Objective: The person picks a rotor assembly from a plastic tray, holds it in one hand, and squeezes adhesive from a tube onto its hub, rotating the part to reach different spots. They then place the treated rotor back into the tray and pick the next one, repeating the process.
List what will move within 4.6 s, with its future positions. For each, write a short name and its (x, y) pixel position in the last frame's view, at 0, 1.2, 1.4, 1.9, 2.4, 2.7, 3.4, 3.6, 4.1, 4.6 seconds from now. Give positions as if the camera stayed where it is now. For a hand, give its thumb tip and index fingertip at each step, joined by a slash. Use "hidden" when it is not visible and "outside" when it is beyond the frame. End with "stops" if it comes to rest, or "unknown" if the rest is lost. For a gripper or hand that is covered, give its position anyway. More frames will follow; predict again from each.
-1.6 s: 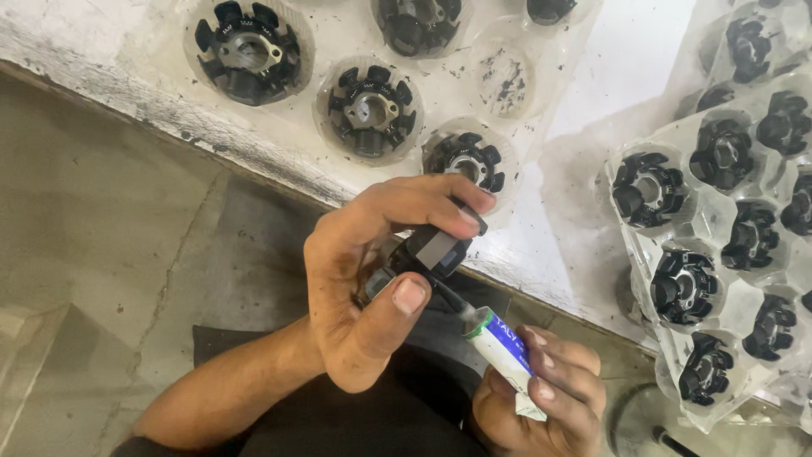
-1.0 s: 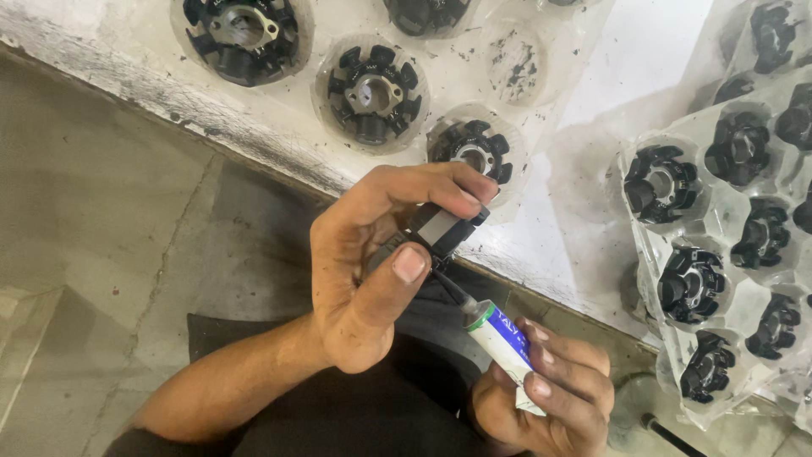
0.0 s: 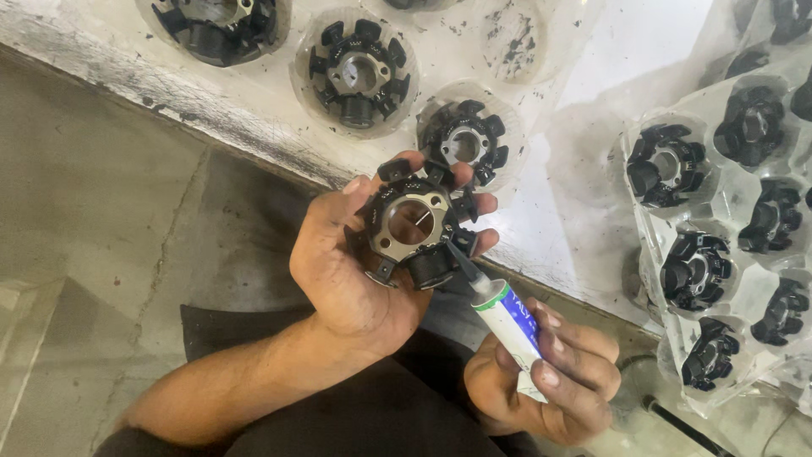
adhesive tube: (510, 328) (659, 332) (654, 305) (632, 284) (623, 272) (559, 306) (521, 339) (521, 333) (527, 329) (582, 334)
black rotor assembly: (412, 222) (536, 50) (516, 31) stops
black rotor assembly: hidden hidden hidden outside (529, 159) (436, 192) (448, 235) (452, 223) stops
left hand: (351, 182)/(421, 159) (540, 42)/(568, 16) (563, 54)/(582, 33) outside (626, 201)/(625, 60) (491, 216)/(506, 127) (468, 258)/(500, 208) (462, 230)/(494, 195) (457, 217)/(487, 187) (418, 186)/(490, 156)
right hand: (514, 338)/(551, 362) (675, 358)/(707, 355) (671, 331)/(698, 317) (656, 311)/(675, 283) (627, 297)/(659, 284) (570, 328)/(612, 327) (519, 339)/(562, 370) (520, 339)/(562, 365) (526, 337)/(571, 362) (588, 347)/(626, 372)

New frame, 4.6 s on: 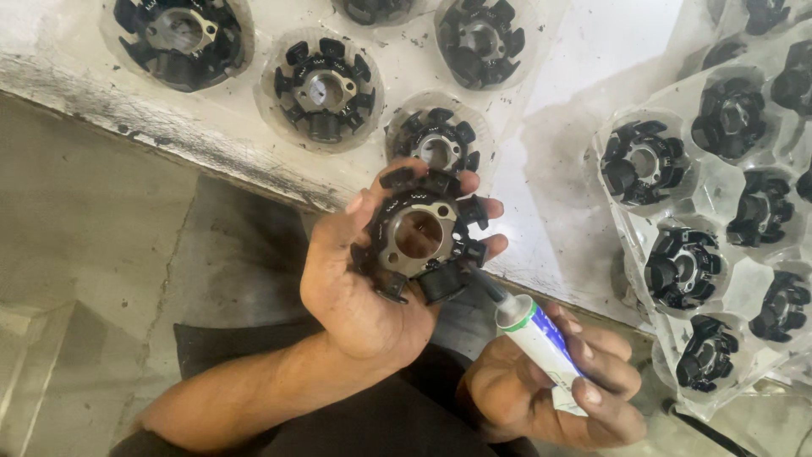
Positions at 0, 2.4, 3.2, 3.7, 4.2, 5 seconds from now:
adhesive tube: (539, 341) (621, 317) (474, 338) (450, 358) (451, 348) (490, 337)
black rotor assembly: (419, 235) outside stops
black rotor assembly: hidden hidden (366, 263) (304, 292) (322, 270) (356, 248)
right hand: (543, 355)/(586, 380) (630, 338)/(657, 337) (477, 352)/(520, 364) (442, 361)/(490, 388) (449, 346)/(485, 376) (491, 348)/(537, 373)

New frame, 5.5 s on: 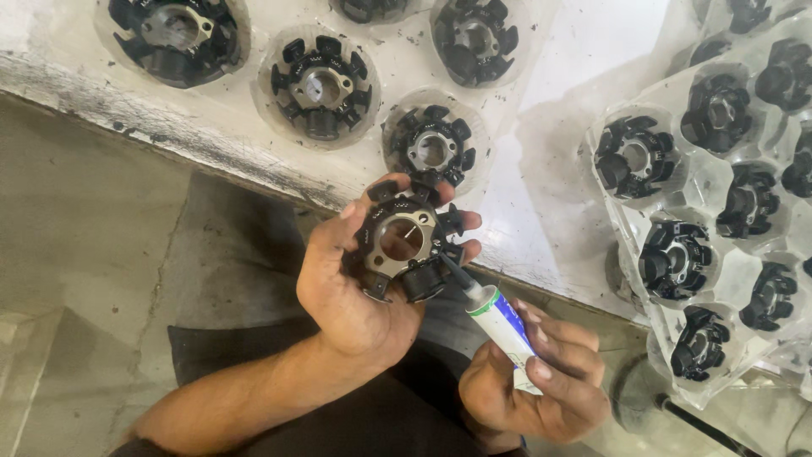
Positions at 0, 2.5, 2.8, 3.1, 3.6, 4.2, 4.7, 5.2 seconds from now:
adhesive tube: (504, 329) (542, 257) (529, 289) (548, 297) (464, 304) (466, 323) (473, 321) (479, 321)
black rotor assembly: (405, 240) hidden outside outside hidden hidden hidden hidden
black rotor assembly: outside outside outside outside (346, 177) (392, 222) (405, 221) (400, 227)
left hand: (347, 203)/(406, 181) outside outside outside (287, 156)/(342, 102) (354, 220)/(416, 180) (359, 213)/(416, 190) (339, 190)/(401, 175)
right hand: (504, 338)/(550, 359) (550, 273)/(581, 269) (541, 318)/(564, 291) (552, 326)/(581, 304) (459, 319)/(504, 328) (460, 323)/(502, 354) (472, 324)/(511, 348) (477, 320)/(522, 351)

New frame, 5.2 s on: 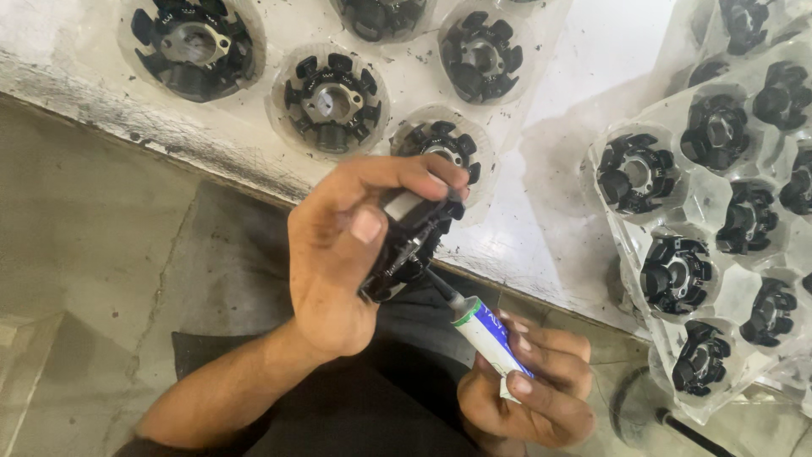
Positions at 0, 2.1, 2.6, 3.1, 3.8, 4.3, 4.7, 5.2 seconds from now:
adhesive tube: (490, 340) (553, 241) (538, 238) (542, 251) (497, 344) (478, 339) stops
black rotor assembly: (410, 244) hidden outside stops
black rotor assembly: hidden hidden hidden outside (395, 200) (385, 231) (395, 226) (399, 216)
right hand: (488, 339)/(533, 372) (554, 255)/(587, 267) (534, 247)/(568, 262) (541, 263)/(575, 276) (506, 366)/(546, 376) (470, 342)/(517, 370) (456, 339)/(510, 372) (469, 341)/(518, 371)

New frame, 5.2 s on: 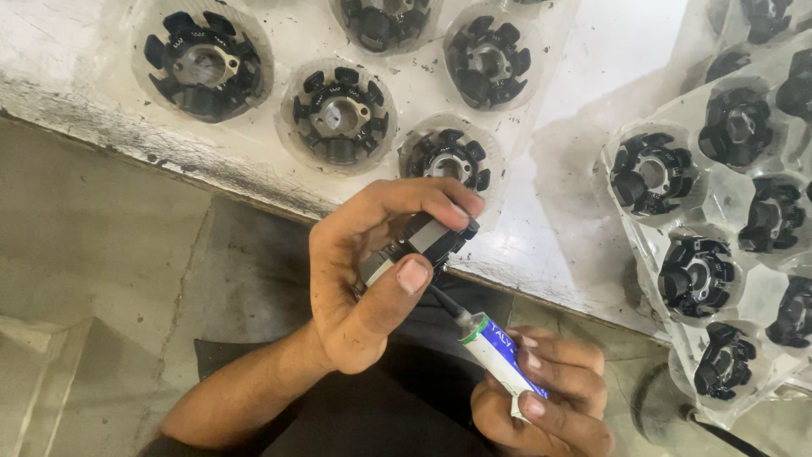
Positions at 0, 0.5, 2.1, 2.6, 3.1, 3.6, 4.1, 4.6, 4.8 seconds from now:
adhesive tube: (497, 355) (532, 358) (548, 251) (522, 247) (521, 246) (556, 264) (535, 308) (505, 361) (516, 371)
black rotor assembly: (419, 249) (424, 244) hidden hidden hidden outside outside outside hidden
black rotor assembly: hidden hidden hidden hidden outside outside (392, 215) (429, 303) (448, 317)
left hand: (417, 265)/(446, 220) (357, 211)/(425, 179) unknown
right hand: (489, 357)/(540, 390) (526, 365)/(573, 391) (547, 261)/(583, 272) (515, 254)/(551, 264) (517, 254)/(551, 266) (562, 284)/(594, 279) (541, 329)/(576, 313) (512, 375)/(550, 384) (517, 383)/(559, 403)

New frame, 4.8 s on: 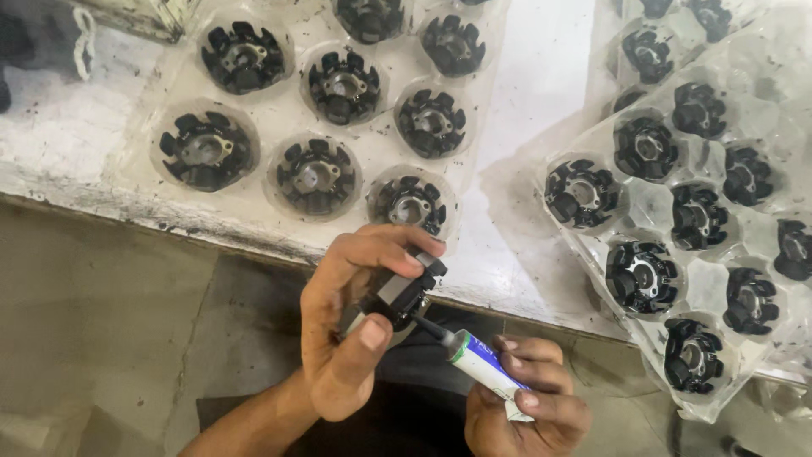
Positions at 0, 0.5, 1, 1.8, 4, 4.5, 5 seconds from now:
adhesive tube: (486, 367) (478, 371) (475, 366) (502, 361) (502, 254) stops
black rotor assembly: (396, 296) (390, 289) (388, 274) (397, 284) hidden hidden hidden
left hand: (380, 321)/(401, 272) (391, 307)/(409, 259) (380, 287)/(400, 252) (350, 266)/(394, 235) unknown
right hand: (488, 378)/(527, 391) (468, 374)/(515, 398) (473, 364)/(511, 391) (503, 364)/(547, 384) (504, 261)/(536, 269) (502, 259)/(528, 263) (503, 266)/(532, 270)

